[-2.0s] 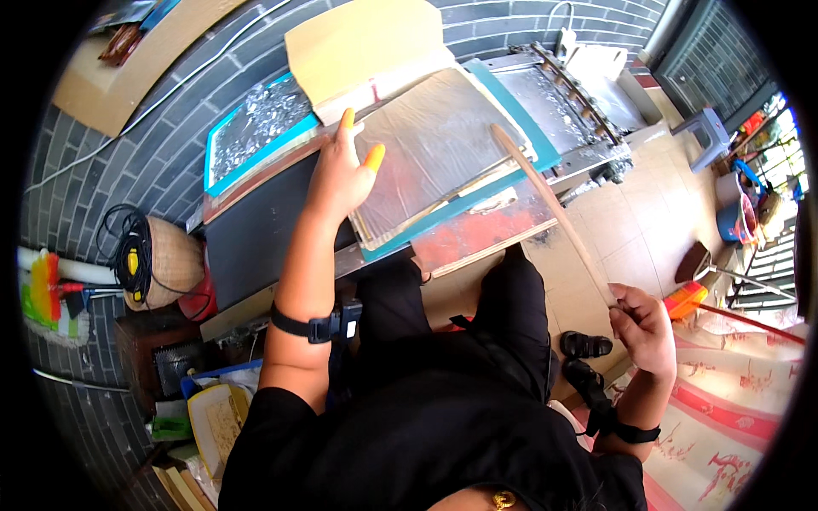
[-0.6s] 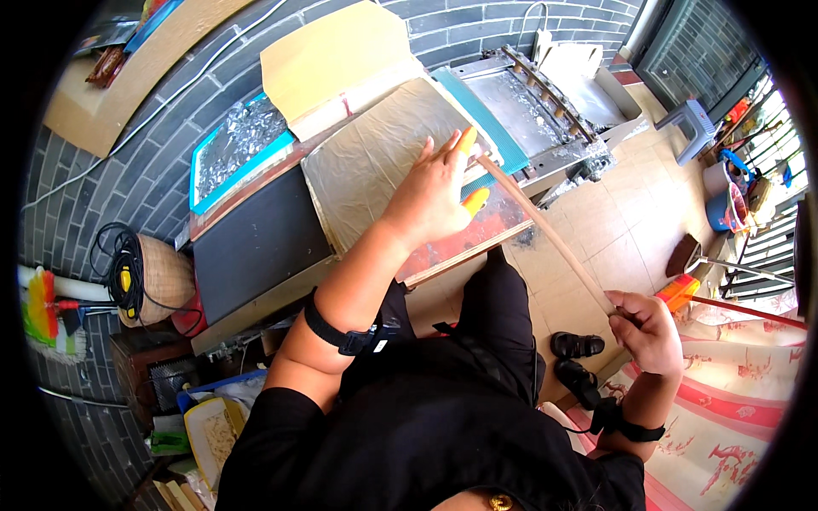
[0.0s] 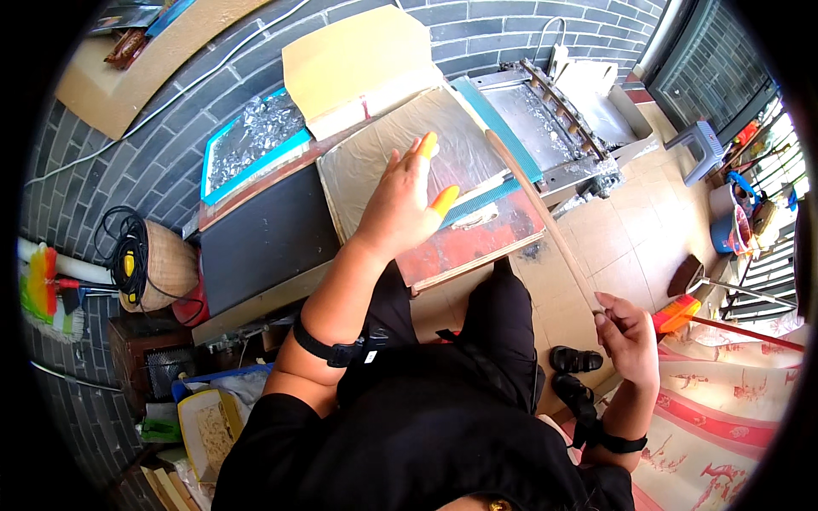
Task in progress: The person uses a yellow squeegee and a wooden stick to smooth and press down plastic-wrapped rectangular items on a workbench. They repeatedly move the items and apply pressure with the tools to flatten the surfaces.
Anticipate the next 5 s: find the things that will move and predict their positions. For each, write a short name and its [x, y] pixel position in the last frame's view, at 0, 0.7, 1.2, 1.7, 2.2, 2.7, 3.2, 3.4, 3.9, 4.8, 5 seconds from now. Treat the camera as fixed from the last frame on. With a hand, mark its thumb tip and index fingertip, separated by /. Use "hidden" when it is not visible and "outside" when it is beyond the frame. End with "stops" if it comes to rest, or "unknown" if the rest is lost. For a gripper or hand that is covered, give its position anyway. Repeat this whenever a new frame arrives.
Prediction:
long wooden stick: [548, 222] [517, 222] [540, 224] [565, 231] [558, 253] [537, 243] [507, 199] [499, 191] [484, 181] [556, 239] [565, 220]
silver foil sheet: [403, 164] [403, 164] [403, 164] [403, 164] [408, 153] [438, 143] [428, 134] [430, 140] [418, 146] [399, 152] [408, 150]
left hand: [452, 189]/[430, 137] [335, 206]/[316, 193] [364, 191]/[337, 162] unknown
right hand: [598, 320]/[595, 302] [580, 312]/[575, 292] [591, 316]/[587, 294] [618, 330]/[613, 309] [618, 341]/[612, 324] [601, 328]/[594, 310] [564, 274]/[556, 258] [554, 260]/[545, 246] [535, 233]/[523, 222] [628, 334]/[622, 313] [628, 321]/[623, 301]

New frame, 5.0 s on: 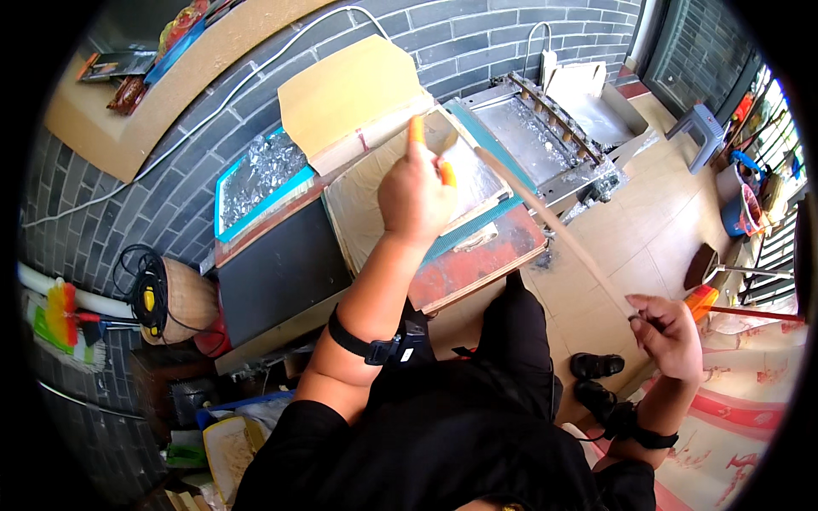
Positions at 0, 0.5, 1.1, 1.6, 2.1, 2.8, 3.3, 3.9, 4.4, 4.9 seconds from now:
long wooden stick: [562, 233] [512, 197] [502, 184] [502, 193] [505, 191] [508, 188] [504, 196] [506, 194] [501, 186] [481, 254]
silver foil sheet: [403, 183] [411, 166] [429, 172] [411, 184] [411, 184] [411, 184] [411, 184] hidden hidden [403, 179]
yellow paper sheet: [350, 92] [350, 92] [350, 92] [350, 92] [354, 85] [360, 96] [385, 159] [410, 184] [413, 184] [385, 219]
left hand: [445, 167]/[415, 119] [419, 162]/[378, 117] [428, 173]/[394, 125] [404, 174]/[383, 136] [345, 104]/[345, 84] [338, 103]/[340, 93] [395, 202]/[400, 175] [420, 229]/[421, 210] [425, 151]/[426, 148] [392, 159]/[391, 153]
right hand: [634, 325]/[627, 306] [573, 265]/[564, 250] [556, 242]/[549, 229] [535, 228]/[528, 216] [533, 221]/[524, 209] [535, 225]/[528, 214] [541, 239]/[535, 232] [544, 242]/[536, 228] [542, 241]/[534, 228] [569, 319]/[557, 301]

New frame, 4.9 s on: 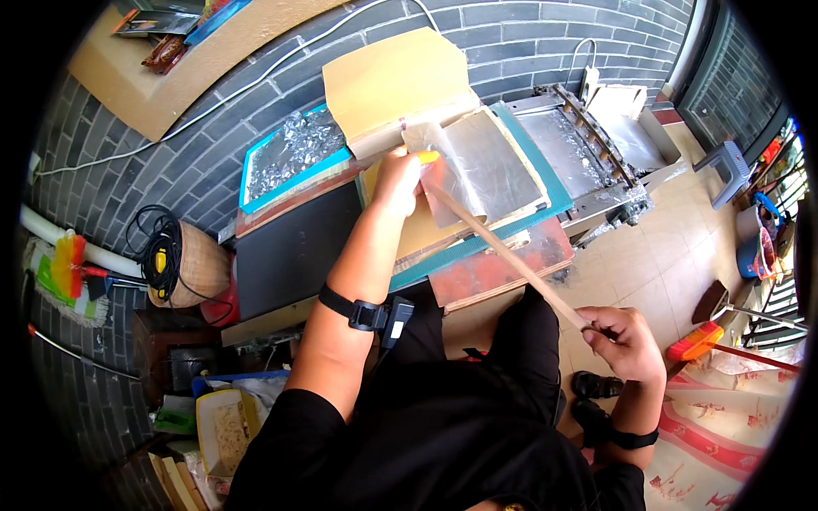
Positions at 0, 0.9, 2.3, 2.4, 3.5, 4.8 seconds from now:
long wooden stick: [511, 258] [504, 228] [366, 281] [365, 272] [355, 244] [349, 242]
silver foil sheet: [445, 174] [347, 195] [297, 258] stops
yellow paper sheet: [415, 211] [349, 200] hidden hidden hidden hidden
left hand: [432, 152]/[431, 146] [297, 178]/[305, 160] [265, 259]/[265, 248] stops
right hand: [587, 334]/[579, 315] [567, 302]/[558, 286] [441, 297]/[430, 291] [440, 294]/[431, 288] [410, 289]/[405, 276] [401, 287]/[398, 270]

